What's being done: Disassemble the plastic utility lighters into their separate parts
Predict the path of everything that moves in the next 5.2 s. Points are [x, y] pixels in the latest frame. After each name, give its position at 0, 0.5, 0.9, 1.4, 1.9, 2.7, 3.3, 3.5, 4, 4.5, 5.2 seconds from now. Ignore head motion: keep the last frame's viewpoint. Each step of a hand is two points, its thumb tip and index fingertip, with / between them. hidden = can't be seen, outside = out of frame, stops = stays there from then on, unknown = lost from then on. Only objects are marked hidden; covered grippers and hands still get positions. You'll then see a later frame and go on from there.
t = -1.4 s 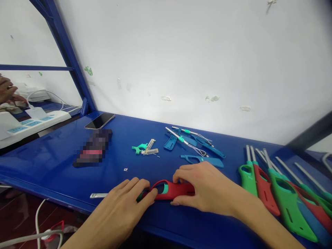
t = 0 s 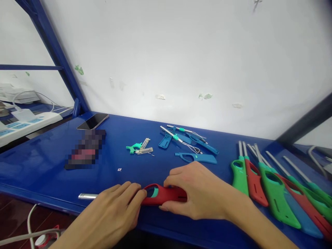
red lighter body: [162, 195] [159, 190] [157, 189] [165, 187] [165, 186] [170, 191] [173, 188] [175, 186] [175, 187] [169, 185] [170, 186]
red casing half: hidden hidden hidden hidden hidden [177, 166] [170, 163] stops
clear fuel tank: hidden hidden hidden hidden hidden [179, 185] [181, 178] [181, 172] [177, 172] [156, 167] [150, 160]
teal trigger: [155, 192] [153, 187] [156, 188] [159, 189] [158, 185] [163, 187] stops
metal nozzle tube with wires: [91, 197] [90, 191] [92, 184] [92, 192] [89, 194] [93, 192] [110, 192] [110, 192] [109, 193] [134, 187] [98, 196]
left hand: [131, 199]/[143, 200] [127, 195]/[141, 192] [114, 195]/[144, 181] [136, 195]/[147, 179] [129, 189]/[144, 171] [145, 193]/[153, 182] [161, 177]/[166, 182] [160, 176]/[164, 183] [163, 177]/[165, 174] [135, 169]/[143, 175] [154, 182]/[158, 184]
right hand: [160, 209]/[172, 198] [160, 197]/[174, 196] [162, 185]/[170, 192] [164, 201]/[166, 180] [168, 190]/[170, 186] [178, 182]/[175, 174] [177, 179]/[178, 183] [183, 170]/[184, 176] [173, 173]/[169, 176] [162, 168]/[160, 173] [170, 191]/[178, 185]

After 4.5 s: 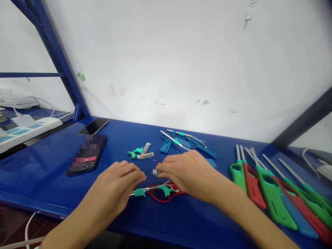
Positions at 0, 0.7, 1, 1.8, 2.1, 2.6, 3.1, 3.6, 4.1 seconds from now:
red lighter body: [171, 190] [172, 191] [176, 192] [174, 191] [174, 191] [174, 192] [174, 191] [181, 179] [185, 166]
clear fuel tank: [158, 172] [152, 165] stops
teal trigger: [164, 190] [164, 191] [166, 190] [141, 164] [141, 164] [141, 164] [141, 164] hidden hidden
metal nozzle tube with wires: [137, 192] [102, 202] [107, 197] [141, 190] [105, 195] [103, 192] [99, 204] [122, 162] [177, 141]
left hand: [138, 175]/[146, 180] [156, 187]/[161, 189] [155, 183]/[160, 189] [152, 187]/[151, 186] [150, 186]/[150, 188] [146, 185]/[150, 189] [157, 184]/[158, 191] [173, 150]/[171, 155] [187, 147]/[188, 140]
right hand: [164, 173]/[162, 178] [173, 196]/[180, 190] [176, 200]/[183, 194] [176, 199]/[183, 194] [176, 199]/[183, 194] [175, 199]/[183, 194] [176, 199]/[182, 194] [184, 186]/[189, 185] [190, 169]/[195, 169]

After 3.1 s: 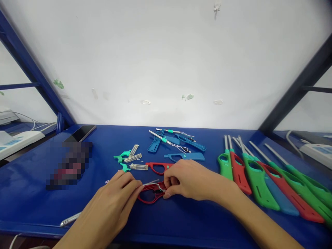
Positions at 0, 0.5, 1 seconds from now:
red lighter body: [160, 192] [167, 177] [172, 164]
metal nozzle tube with wires: [74, 218] [99, 169] [164, 139]
left hand: [140, 187]/[144, 193] [155, 149]/[155, 155] [176, 144]/[176, 137]
right hand: [163, 199]/[170, 193] [172, 185]/[177, 182] [179, 166]/[184, 165]

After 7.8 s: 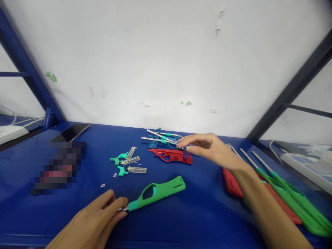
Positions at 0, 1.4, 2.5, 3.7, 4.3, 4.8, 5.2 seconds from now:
green lighter body: [158, 192] [161, 186] stops
small purple screwdriver: [185, 156] [188, 160] [186, 157] [185, 155] [184, 154] [186, 154] [194, 160]
left hand: [121, 210]/[130, 211] [136, 197]/[147, 185] [138, 199]/[148, 183] stops
right hand: [185, 149]/[179, 149] [188, 161]/[183, 157] [185, 157]/[180, 155] [182, 154]/[178, 151] [181, 156]/[176, 151] [183, 155]/[180, 153] [182, 175]/[182, 170]

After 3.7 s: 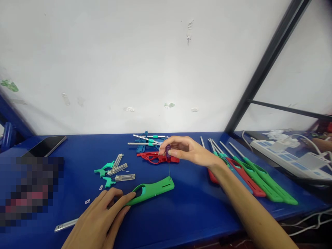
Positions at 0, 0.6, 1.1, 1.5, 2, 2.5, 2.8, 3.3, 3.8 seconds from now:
small purple screwdriver: [169, 156] [168, 155] [170, 155] [179, 159] [176, 163] [175, 164] [174, 164] [172, 157] [156, 167]
tiny screw: hidden hidden hidden hidden hidden hidden [167, 175] [163, 168] [142, 169]
left hand: [129, 209]/[137, 191] [130, 208]/[137, 191] [130, 208]/[137, 191] [129, 207]/[136, 189] [129, 207]/[136, 190] [128, 207]/[136, 191] [123, 206]/[140, 192] [122, 206]/[139, 193] [128, 212]/[141, 196]
right hand: [166, 156]/[163, 153] [165, 158]/[161, 153] [167, 156]/[165, 155] [169, 175]/[169, 171] [167, 178]/[168, 178] [166, 176]/[168, 177] [166, 174]/[169, 177] [160, 165]/[162, 169] [144, 166]/[149, 172]

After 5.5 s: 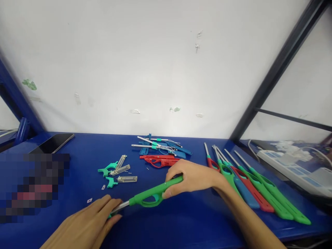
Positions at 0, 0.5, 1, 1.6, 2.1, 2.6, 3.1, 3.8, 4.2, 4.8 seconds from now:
green lighter body: [155, 193] [168, 204] [166, 206] [160, 210] [160, 211] [160, 207] [162, 202] [154, 203] [154, 203] [151, 207]
small purple screwdriver: hidden hidden hidden hidden hidden hidden [173, 177] [168, 179] [163, 175] [167, 188]
green casing half: hidden hidden hidden [160, 185] [158, 169] stops
clear fuel tank: hidden hidden hidden [170, 201] [166, 201] [163, 189] [162, 189] [152, 189] [150, 179] [149, 174]
right hand: [163, 201]/[173, 196] [166, 195]/[178, 206] [161, 199]/[172, 211] [160, 182]/[163, 189] [167, 210]/[164, 194] [161, 200]/[158, 195] [161, 191]/[159, 191] [147, 194]/[144, 193] [147, 185]/[143, 179] [155, 216]/[156, 205]

